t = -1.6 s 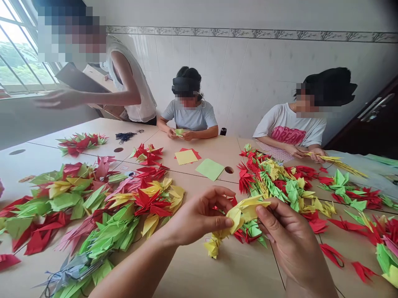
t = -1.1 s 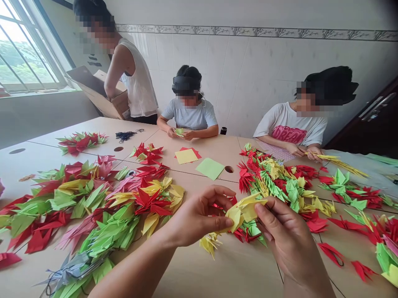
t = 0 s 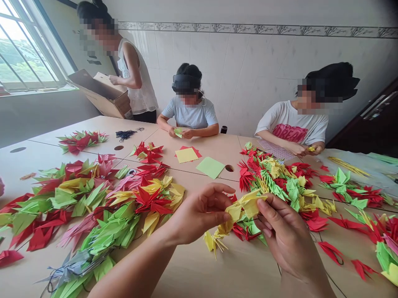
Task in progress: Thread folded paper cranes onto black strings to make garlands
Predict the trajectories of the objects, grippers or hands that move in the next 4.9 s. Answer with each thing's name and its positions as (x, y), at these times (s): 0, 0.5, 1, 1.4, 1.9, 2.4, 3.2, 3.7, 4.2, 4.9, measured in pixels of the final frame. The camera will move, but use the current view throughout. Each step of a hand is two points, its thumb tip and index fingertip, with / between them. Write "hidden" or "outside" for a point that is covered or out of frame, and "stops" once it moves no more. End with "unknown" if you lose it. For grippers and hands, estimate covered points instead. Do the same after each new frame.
yellow paper crane garland: (236, 214) (238, 212) (237, 212) (229, 214) (227, 212) (226, 212) (226, 211) (229, 215) (230, 215) (241, 207)
left hand: (233, 218)/(234, 194) (235, 220)/(235, 193) (237, 223)/(236, 192) (237, 215)/(235, 191) (232, 207)/(234, 197) (229, 206)/(232, 199) (228, 205)/(232, 197) (232, 210)/(234, 204) (236, 211)/(236, 205) (236, 217)/(236, 201)
right hand: (258, 201)/(256, 209) (259, 200)/(257, 207) (255, 203)/(253, 214) (240, 210)/(241, 219) (247, 211)/(250, 224) (265, 196)/(264, 196) (237, 209)/(230, 209) (252, 203)/(247, 210) (241, 206)/(242, 219) (265, 200)/(261, 209)

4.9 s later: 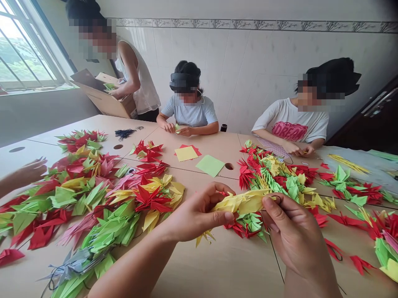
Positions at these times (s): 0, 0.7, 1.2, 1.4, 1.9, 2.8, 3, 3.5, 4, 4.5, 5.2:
yellow paper crane garland: (239, 204) (236, 205) (240, 207) (238, 213) (238, 215) (232, 205) (230, 207) (230, 207) (229, 204) (233, 208) (235, 210)
left hand: (235, 215)/(235, 199) (232, 212)/(230, 201) (233, 212)/(234, 218) (231, 213)/(233, 227) (234, 219)/(238, 234) (233, 204)/(235, 215) (232, 203)/(233, 220) (234, 203)/(234, 219) (229, 201)/(232, 212) (234, 207)/(234, 220) (232, 204)/(241, 211)

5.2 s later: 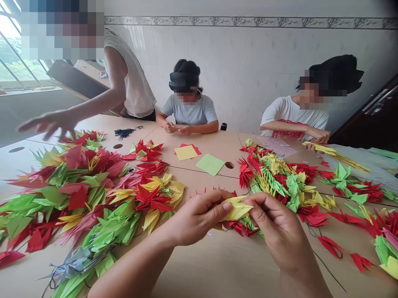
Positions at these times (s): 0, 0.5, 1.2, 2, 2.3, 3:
left hand: (232, 203)/(241, 210) (230, 202)/(233, 211) (228, 211)/(235, 187) (235, 211)/(234, 205) (233, 211)/(239, 199) (238, 216)/(237, 202)
right hand: (247, 200)/(244, 208) (252, 203)/(246, 195) (251, 203)/(242, 198) (251, 203)/(242, 206) (254, 202)/(248, 214) (241, 204)/(235, 208)

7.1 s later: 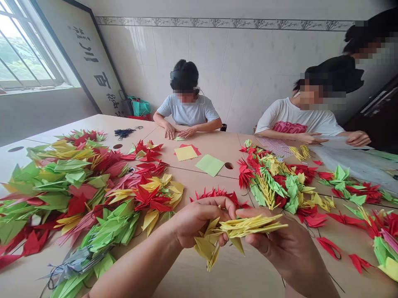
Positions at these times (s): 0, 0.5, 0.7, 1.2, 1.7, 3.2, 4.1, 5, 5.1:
yellow paper crane garland: (236, 229) (237, 223) (247, 212) (246, 209) (241, 207) (239, 214) (233, 207) stops
left hand: (230, 219)/(233, 216) (234, 211)/(235, 214) (234, 205)/(241, 217) (246, 224)/(245, 227) (233, 204)/(232, 227) (239, 214)/(228, 232) (232, 205)/(225, 223) (225, 196)/(232, 201) (225, 195)/(232, 198)
right hand: (244, 234)/(237, 212) (243, 220)/(237, 214) (249, 209)/(243, 207) (241, 207)/(237, 211) (247, 212)/(240, 205) (269, 200)/(265, 192) (249, 203)/(240, 199) (231, 207)/(223, 204) (230, 209)/(223, 205)

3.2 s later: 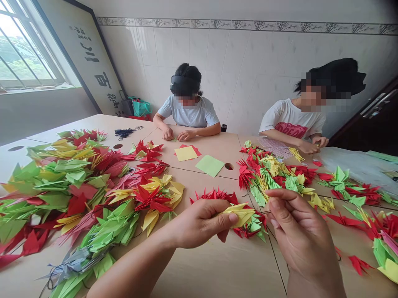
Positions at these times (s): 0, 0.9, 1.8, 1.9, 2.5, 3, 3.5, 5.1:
yellow paper crane garland: (239, 214) (234, 208) (232, 207) (232, 207) (235, 209) (246, 206) (255, 205) (260, 207)
left hand: (239, 214)/(229, 233) (233, 206)/(225, 224) (226, 197)/(232, 201) (226, 195)/(233, 199) (227, 196)/(235, 200) (223, 197)/(233, 185) (234, 216)/(232, 202) (239, 224)/(237, 201)
right hand: (270, 201)/(265, 193) (250, 204)/(241, 200) (232, 208)/(224, 205) (230, 210)/(223, 206) (221, 214)/(222, 209) (245, 204)/(240, 199) unknown

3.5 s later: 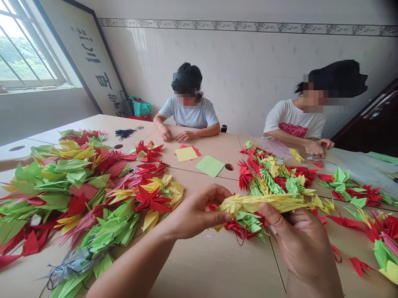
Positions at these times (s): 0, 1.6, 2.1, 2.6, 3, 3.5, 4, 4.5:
yellow paper crane garland: (256, 205) (261, 208) (268, 207) (260, 211) (248, 208) (241, 208) (222, 218) (221, 222)
left hand: (235, 217)/(233, 203) (240, 225)/(238, 202) (238, 224)/(238, 203) (240, 219)/(238, 205) (236, 216)/(245, 201) (236, 216)/(242, 202) (235, 207)/(229, 219) (235, 210)/(223, 222)

